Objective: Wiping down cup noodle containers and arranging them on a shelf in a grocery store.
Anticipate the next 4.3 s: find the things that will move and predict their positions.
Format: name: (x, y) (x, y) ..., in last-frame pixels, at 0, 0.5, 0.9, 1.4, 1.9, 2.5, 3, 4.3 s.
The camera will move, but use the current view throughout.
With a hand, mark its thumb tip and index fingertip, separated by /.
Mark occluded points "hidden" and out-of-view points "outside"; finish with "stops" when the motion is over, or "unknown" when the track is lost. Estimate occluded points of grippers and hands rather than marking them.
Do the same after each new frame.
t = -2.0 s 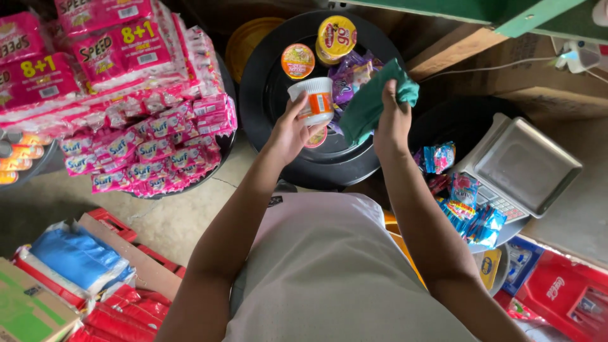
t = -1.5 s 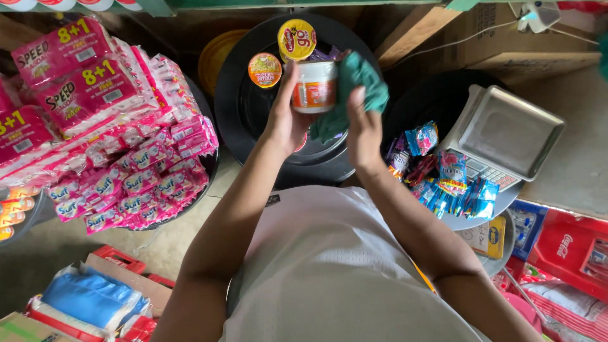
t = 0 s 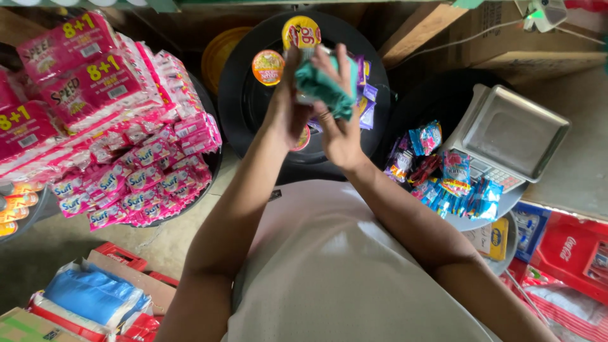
green cloth: (325, 84) (342, 84) (338, 91) (333, 89) (349, 63) (363, 54) (351, 70) (347, 90)
white and orange noodle cup: (306, 80) (322, 100) (319, 87) (315, 67) (323, 80) (326, 76) (321, 48) (324, 65)
left hand: (285, 52)/(321, 56) (302, 78)/(333, 78) (296, 75)/(336, 66) (276, 69)/(335, 62) (297, 68)/(327, 62) (293, 51)/(339, 46) (289, 39)/(339, 38) (345, 110)/(315, 39)
right hand: (305, 106)/(303, 68) (328, 96)/(339, 60) (319, 113)/(320, 74) (318, 112)/(307, 85) (350, 67)/(352, 35) (355, 62)/(351, 32) (349, 76)/(368, 28) (339, 118)/(328, 71)

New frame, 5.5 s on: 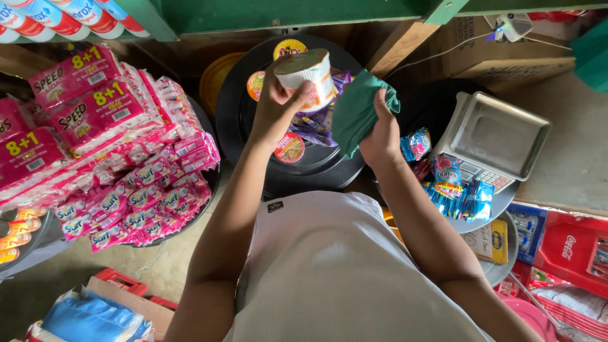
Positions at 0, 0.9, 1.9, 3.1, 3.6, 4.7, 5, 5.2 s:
green cloth: (359, 110) (353, 118) outside outside outside (367, 139) (350, 125) (326, 110)
white and orange noodle cup: (307, 81) (321, 86) outside outside hidden hidden hidden hidden
yellow noodle cup: (290, 49) (290, 49) (290, 49) (290, 49) hidden (280, 50) (312, 128) (299, 121)
left hand: (308, 88)/(291, 57) (301, 92)/(304, 69) outside unknown
right hand: (383, 88)/(360, 82) (347, 95)/(347, 90) outside outside outside (381, 118)/(368, 119) (356, 112)/(345, 117) (317, 114)/(319, 86)

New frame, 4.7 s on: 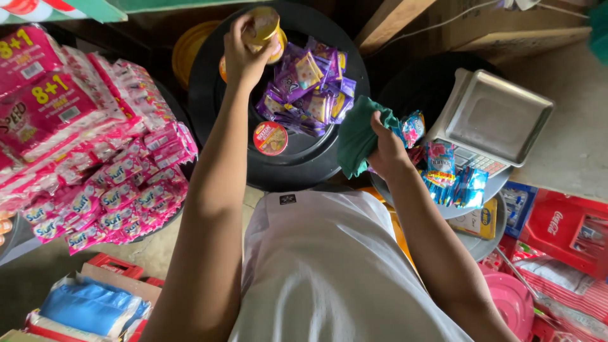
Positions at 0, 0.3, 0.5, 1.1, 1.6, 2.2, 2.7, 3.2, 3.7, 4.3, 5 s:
green cloth: (360, 135) (342, 117) (312, 114) (314, 120) (302, 106) (315, 87) (314, 107) (318, 114) (324, 93) (329, 94) (359, 75)
yellow noodle cup: (260, 28) (299, 125) (283, 118) (299, 132) (281, 113) (287, 115) (288, 120) (294, 105) (293, 76) (290, 81) (300, 107)
left hand: (277, 43)/(251, 15) (296, 120)/(287, 95) (298, 111)/(290, 98) (276, 105)/(303, 95) (256, 76)/(299, 68) (248, 83)/(300, 72) (257, 88)/(302, 73) (268, 81)/(312, 73) (260, 66)/(314, 59) (260, 66)/(305, 54) (322, 126)/(295, 67)
right hand: (376, 112)/(361, 111) (349, 103)/(336, 107) (302, 119)/(304, 84) (308, 140)/(307, 92) (293, 136)/(279, 91) (314, 104)/(315, 52) (309, 133)/(305, 79) (317, 144)/(321, 86) (316, 129)/(305, 86) (333, 117)/(321, 75) (354, 90)/(347, 63)

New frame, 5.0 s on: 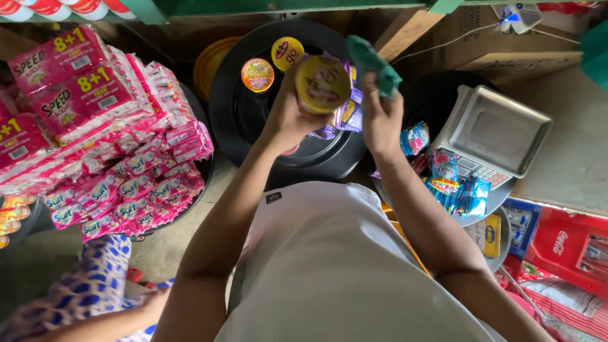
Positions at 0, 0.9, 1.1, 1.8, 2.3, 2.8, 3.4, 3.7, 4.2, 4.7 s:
green cloth: (371, 66) (327, 80) (333, 106) (334, 120) (324, 118) (312, 111) (308, 113) (318, 66) outside outside
yellow noodle cup: (322, 85) (316, 100) (313, 77) (299, 88) (295, 91) (280, 91) (284, 86) (280, 33) outside outside
left hand: (337, 114)/(315, 60) (336, 118)/(318, 69) (330, 110)/(321, 74) (293, 88)/(294, 74) (270, 89)/(294, 81) (257, 85)/(276, 73) (248, 77)/(265, 66) (288, 58)/(248, 13) outside outside
right hand: (367, 78)/(361, 57) (326, 99)/(326, 60) (302, 137)/(290, 95) (373, 80)/(349, 87) (317, 99)/(318, 91) (301, 97)/(304, 96) (296, 93)/(288, 82) (301, 50)/(296, 44) outside outside

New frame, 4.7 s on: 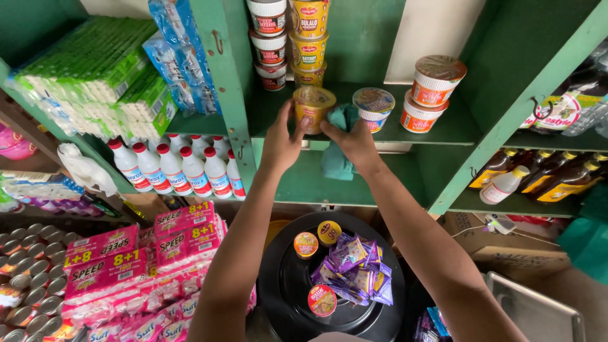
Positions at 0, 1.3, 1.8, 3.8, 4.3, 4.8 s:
green cloth: (340, 141) (335, 150) (336, 151) (366, 269) (378, 307) (386, 315)
left hand: (308, 121)/(290, 100) (305, 143)/(284, 106) (315, 139)/(286, 105) (280, 198)/(273, 193) (306, 255)/(308, 235) (321, 245)/(313, 232)
right hand: (325, 123)/(330, 119) (325, 136)/(328, 124) (323, 142)/(331, 121) (359, 250)/(361, 246) (382, 291)/(378, 289) (398, 303)/(388, 302)

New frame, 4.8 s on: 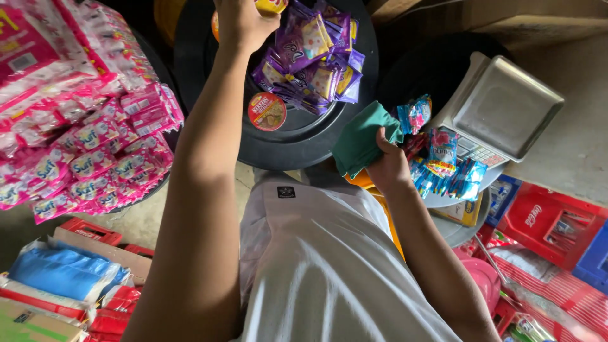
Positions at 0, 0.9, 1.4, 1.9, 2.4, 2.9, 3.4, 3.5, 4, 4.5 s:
green cloth: (363, 139) (271, 93) (288, 90) (278, 97) (281, 98) (294, 106) (303, 123) (324, 123) (348, 77) (335, 110)
yellow noodle cup: (270, 5) (278, 105) (282, 106) (271, 108) (282, 107) (287, 115) (280, 110) (278, 108) (301, 78) (292, 83)
left hand: (278, 19)/outside (304, 126)/(273, 63) (304, 114)/(286, 61) (292, 111)/(276, 65) (307, 125)/(280, 67) (313, 141)/(288, 71) (307, 148)/(282, 76) (308, 144)/(284, 71) (280, 88)/(293, 51) (269, 78)/(302, 54)
right hand: (382, 128)/(369, 120) (283, 125)/(250, 89) (278, 130)/(244, 91) (269, 136)/(239, 95) (285, 129)/(263, 85) (300, 133)/(281, 86) (305, 147)/(286, 108) (298, 144)/(282, 100) (344, 97)/(339, 75) (321, 147)/(320, 83)

